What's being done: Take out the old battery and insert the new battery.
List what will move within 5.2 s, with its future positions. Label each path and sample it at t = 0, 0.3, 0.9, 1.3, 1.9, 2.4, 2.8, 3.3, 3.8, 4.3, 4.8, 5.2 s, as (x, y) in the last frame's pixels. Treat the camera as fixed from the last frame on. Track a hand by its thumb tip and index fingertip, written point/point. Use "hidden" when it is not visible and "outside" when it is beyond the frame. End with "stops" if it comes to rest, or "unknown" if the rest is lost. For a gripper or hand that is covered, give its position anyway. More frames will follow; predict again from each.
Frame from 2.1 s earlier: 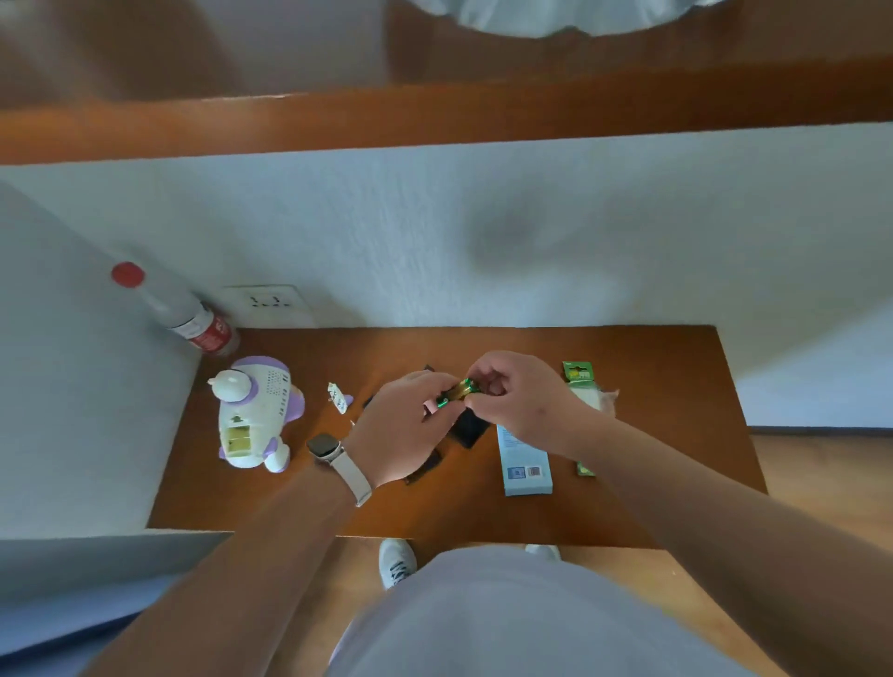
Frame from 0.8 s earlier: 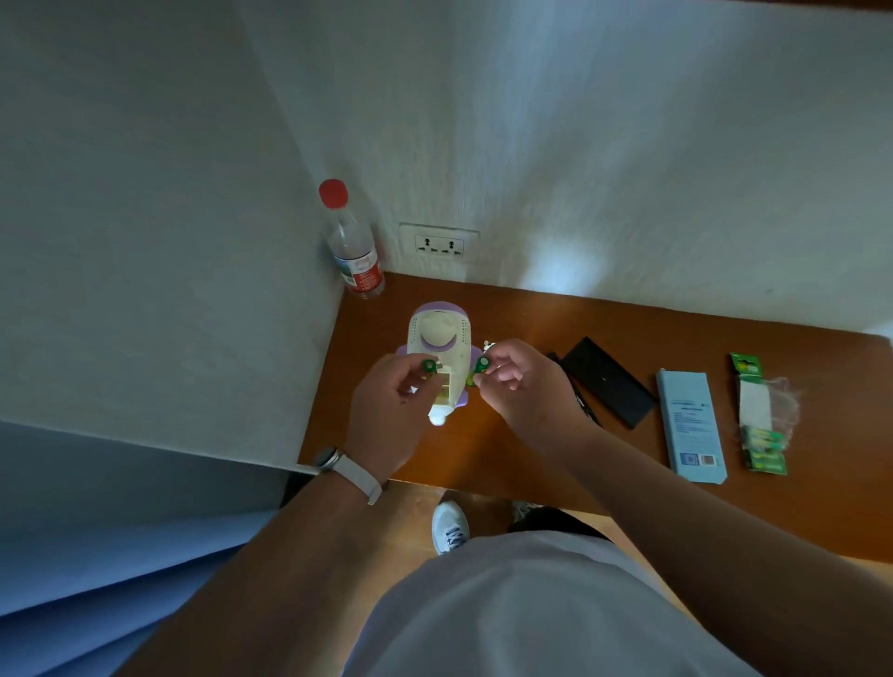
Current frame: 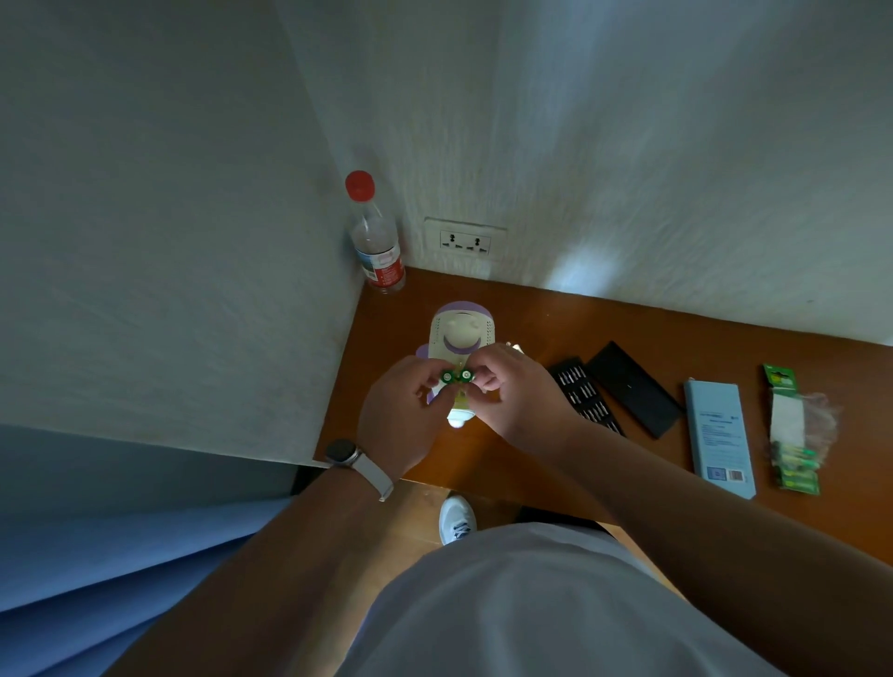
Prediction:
left hand: (452, 384)/(448, 367) (448, 387)/(445, 372) (456, 392)/(454, 374) (458, 393)/(449, 374) (557, 395)/(551, 360) (722, 460)/(706, 424) (827, 490)/(815, 451) (823, 494)/(806, 466) (803, 487)/(799, 457) (800, 479)/(802, 456) (797, 485)/(798, 456) (795, 486)/(800, 454)
right hand: (462, 391)/(468, 379) (465, 395)/(465, 381) (471, 401)/(469, 389) (473, 396)/(477, 388) (581, 407)/(581, 380) (777, 470)/(768, 433) (874, 504)/(853, 473) (858, 480)/(837, 464) (820, 455)/(795, 437) (808, 453)/(795, 437) (815, 456)/(812, 446) (810, 452)/(810, 442)

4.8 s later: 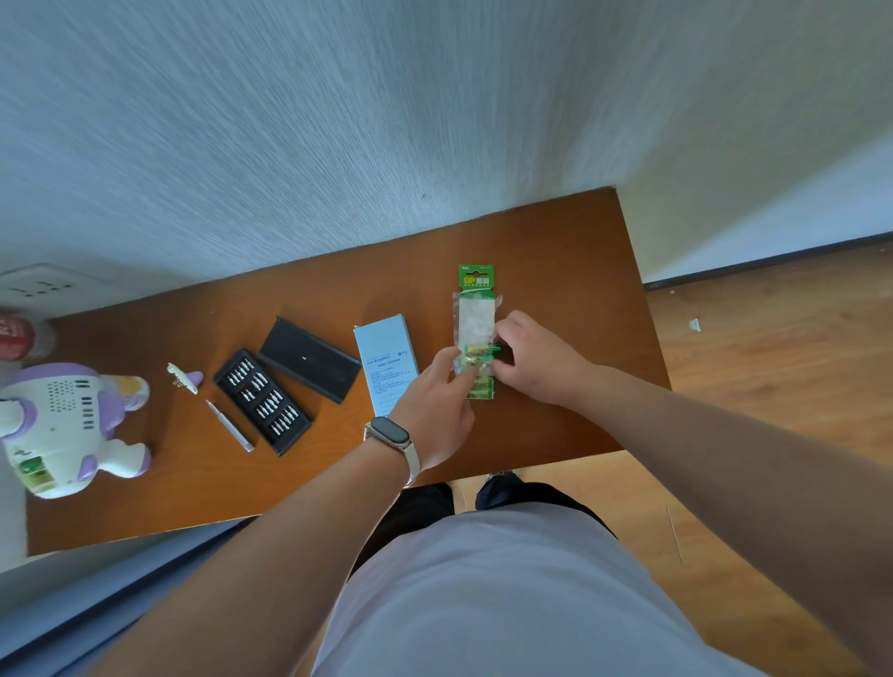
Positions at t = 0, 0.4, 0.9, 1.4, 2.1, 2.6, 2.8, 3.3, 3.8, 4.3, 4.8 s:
green and gold battery: (476, 360) (476, 360) (469, 359) (467, 346) (463, 320) (360, 353) (274, 381) (65, 482) outside (6, 479) (4, 483)
green and gold battery: (481, 350) (482, 351) (482, 349) (502, 345) (497, 327) (395, 357) (296, 386) (84, 484) (24, 509) outside (46, 476)
left hand: (465, 401)/(474, 366) (463, 403)/(474, 363) (463, 402)/(473, 363) (468, 397)/(471, 362) (470, 328)/(470, 303) (371, 358)/(372, 349) (275, 386)/(280, 372) (58, 492)/(61, 479) outside outside/(8, 469) (9, 493)/outside
right hand: (488, 360)/(493, 346) (486, 356)/(488, 344) (479, 358)/(481, 348) (497, 350)/(510, 355) (483, 340)/(497, 355) (377, 370)/(365, 351) (274, 400)/(264, 380) (60, 501)/(81, 506) (7, 528)/(17, 530) outside (28, 504)/(21, 485)

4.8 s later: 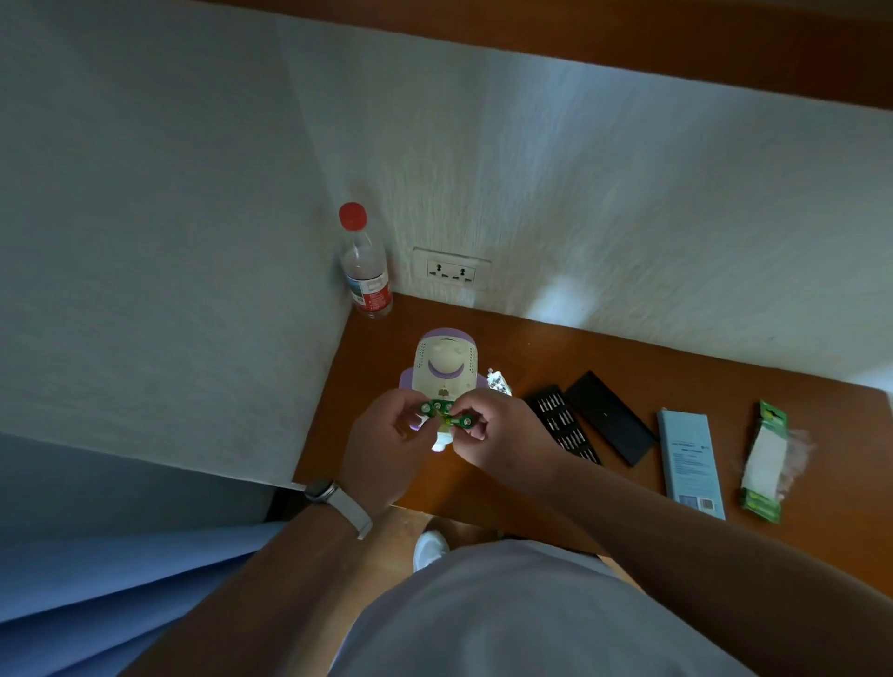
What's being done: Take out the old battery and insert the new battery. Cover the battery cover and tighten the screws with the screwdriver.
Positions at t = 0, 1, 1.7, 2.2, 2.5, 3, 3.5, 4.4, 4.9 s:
white and purple toy: (445, 377) (445, 377) (445, 385) (456, 387) (448, 385) (458, 362) (465, 354) (590, 354) (660, 349)
green and gold battery: (437, 405) (437, 405) (437, 405) (454, 411) (443, 407) (454, 384) (463, 379) (580, 381) hidden
green and gold battery: (446, 406) (446, 406) (446, 406) (464, 412) (453, 408) (466, 385) (477, 382) hidden hidden
green and gold battery: (426, 410) (436, 420) (435, 423) (450, 427) (439, 422) (449, 399) (458, 393) (560, 396) hidden
green and gold battery: (463, 420) (447, 421) (447, 421) (462, 426) (451, 422) (462, 400) (474, 397) (588, 408) hidden
white and purple battery cover: (498, 382) (498, 382) (499, 388) (498, 386) (506, 392) (519, 372) (513, 370) (619, 379) (663, 383)
left hand: (437, 421)/(426, 405) (441, 422)/(422, 405) (434, 402)/(414, 382) (457, 408)/(448, 390) (441, 402)/(436, 393) (445, 382)/(440, 375) (453, 375)/(445, 368) (586, 364)/(555, 351) (652, 349)/(615, 346)
right hand: (455, 437)/(452, 419) (458, 431)/(463, 426) (504, 391)/(509, 373) (494, 383)/(498, 379) (503, 397)/(512, 396) (520, 375)/(511, 388) (507, 382)/(509, 360) (653, 369)/(650, 382) (711, 372)/(711, 373)

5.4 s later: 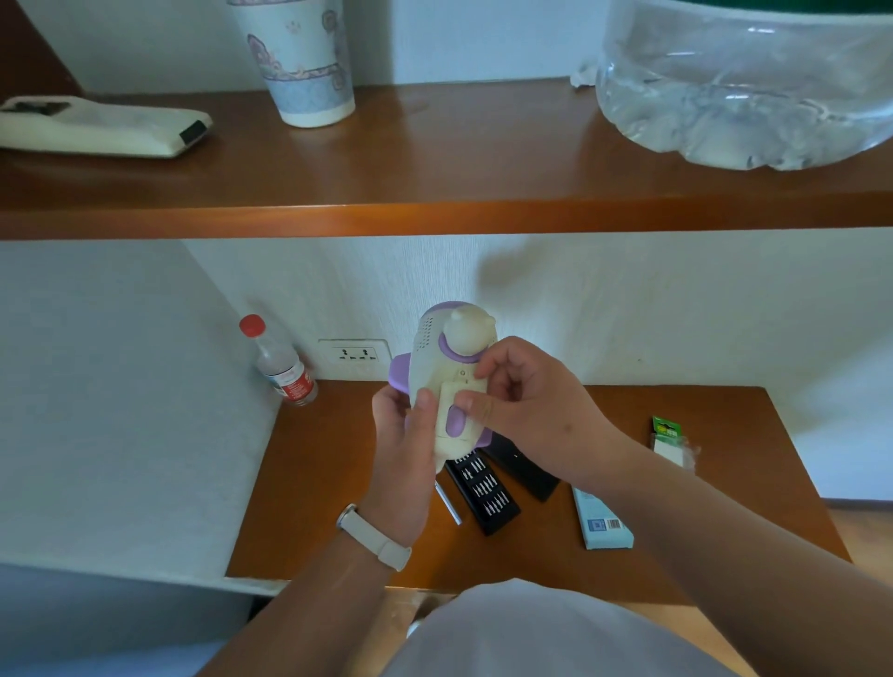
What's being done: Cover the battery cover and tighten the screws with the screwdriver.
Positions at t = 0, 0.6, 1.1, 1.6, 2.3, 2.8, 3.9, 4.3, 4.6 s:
white and purple toy: (446, 375) (448, 358) (453, 353) (458, 356) (460, 355) (455, 355) (407, 354) (378, 364) (367, 406)
white and purple battery cover: (458, 412) (465, 405) (470, 406) (477, 404) (477, 398) (471, 396) (427, 394) (396, 405) (378, 435)
left hand: (429, 388)/(427, 385) (465, 379)/(430, 346) (467, 374)/(435, 340) (472, 375)/(441, 345) (472, 366)/(441, 345) (475, 370)/(450, 344) (411, 370)/(393, 350) (382, 382)/(368, 358) (370, 415)/(368, 398)
right hand: (456, 395)/(476, 379) (460, 383)/(473, 324) (469, 392)/(486, 321) (478, 388)/(491, 335) (475, 380)/(492, 329) (466, 375)/(487, 332) (419, 377)/(433, 333) (390, 389)/(406, 342) (374, 422)/(381, 388)

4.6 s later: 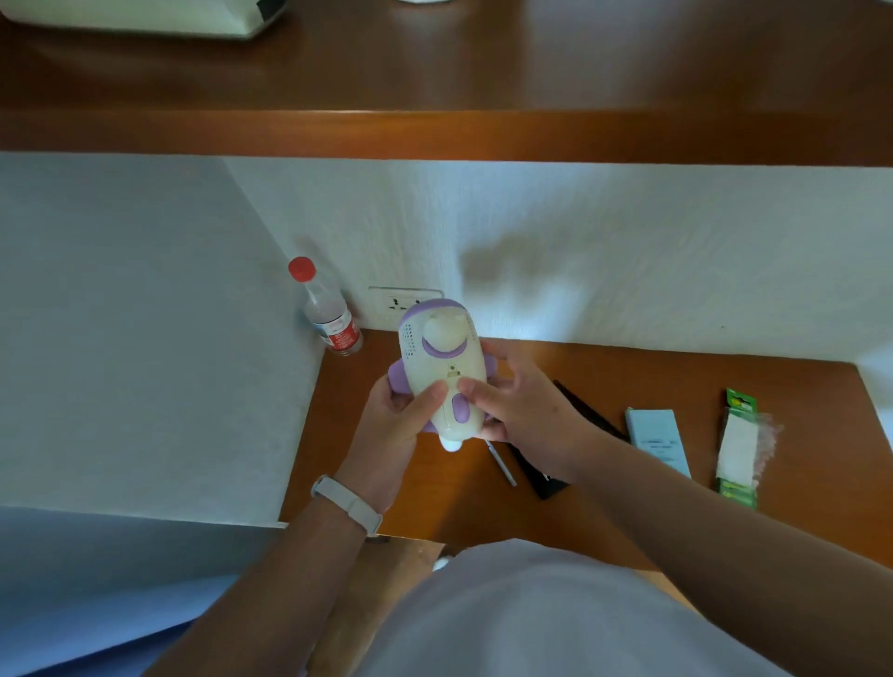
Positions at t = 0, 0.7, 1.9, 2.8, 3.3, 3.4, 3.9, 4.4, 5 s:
white and purple toy: (444, 368) (419, 424) stops
white and purple battery cover: (459, 402) (426, 455) stops
silver screwdriver: (501, 463) (501, 463) (501, 463) (501, 463) (501, 463) (501, 463) (498, 458) (512, 449) (555, 398)
tiny silver screw: hidden (574, 421) (574, 421) (574, 421) (574, 421) (574, 421) (574, 424) (575, 433) (588, 381)
left hand: (454, 381)/(439, 358) (422, 442)/(404, 414) (447, 498)/(430, 468) (465, 492)/(441, 465) (512, 512)/(497, 498) (511, 489)/(498, 479) (493, 446)/(485, 460) (510, 442)/(511, 452) (554, 390)/(557, 396)
right hand: (456, 388)/(464, 350) (421, 442)/(438, 408) (513, 464)/(508, 437) (580, 436)/(572, 423) (587, 425)/(581, 413) (584, 423)/(579, 411) (575, 417)/(577, 417) (579, 423)/(583, 424) (587, 380)/(587, 380)

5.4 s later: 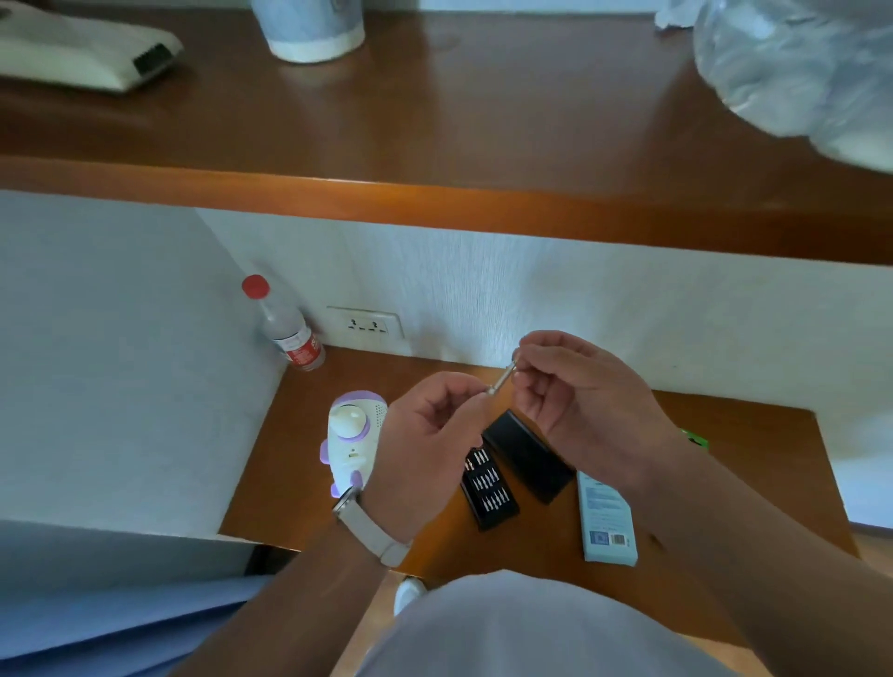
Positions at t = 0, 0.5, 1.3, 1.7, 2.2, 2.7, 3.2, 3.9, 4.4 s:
silver screwdriver: (491, 391) (455, 382) (446, 403) (425, 406) (393, 420) (373, 439) (366, 425) (379, 415) (386, 431)
tiny silver screw: (516, 363) (485, 352) (462, 375) (449, 366) (363, 376) (330, 417) (333, 405) (351, 387) (356, 402)
left hand: (485, 397)/(496, 402) (439, 384)/(458, 393) (427, 410)/(450, 408) (416, 414)/(432, 405) (393, 427)/(399, 428) (360, 439)/(360, 432) (340, 442)/(318, 416) (348, 439)/(362, 425) (343, 447)/(344, 415)
right hand: (518, 352)/(520, 347) (490, 350)/(482, 343) (473, 381)/(456, 374) (452, 403)/(447, 390) (400, 445)/(399, 437) (373, 447)/(364, 448) (365, 430)/(361, 428) (380, 425)/(376, 426) (388, 443)/(380, 443)

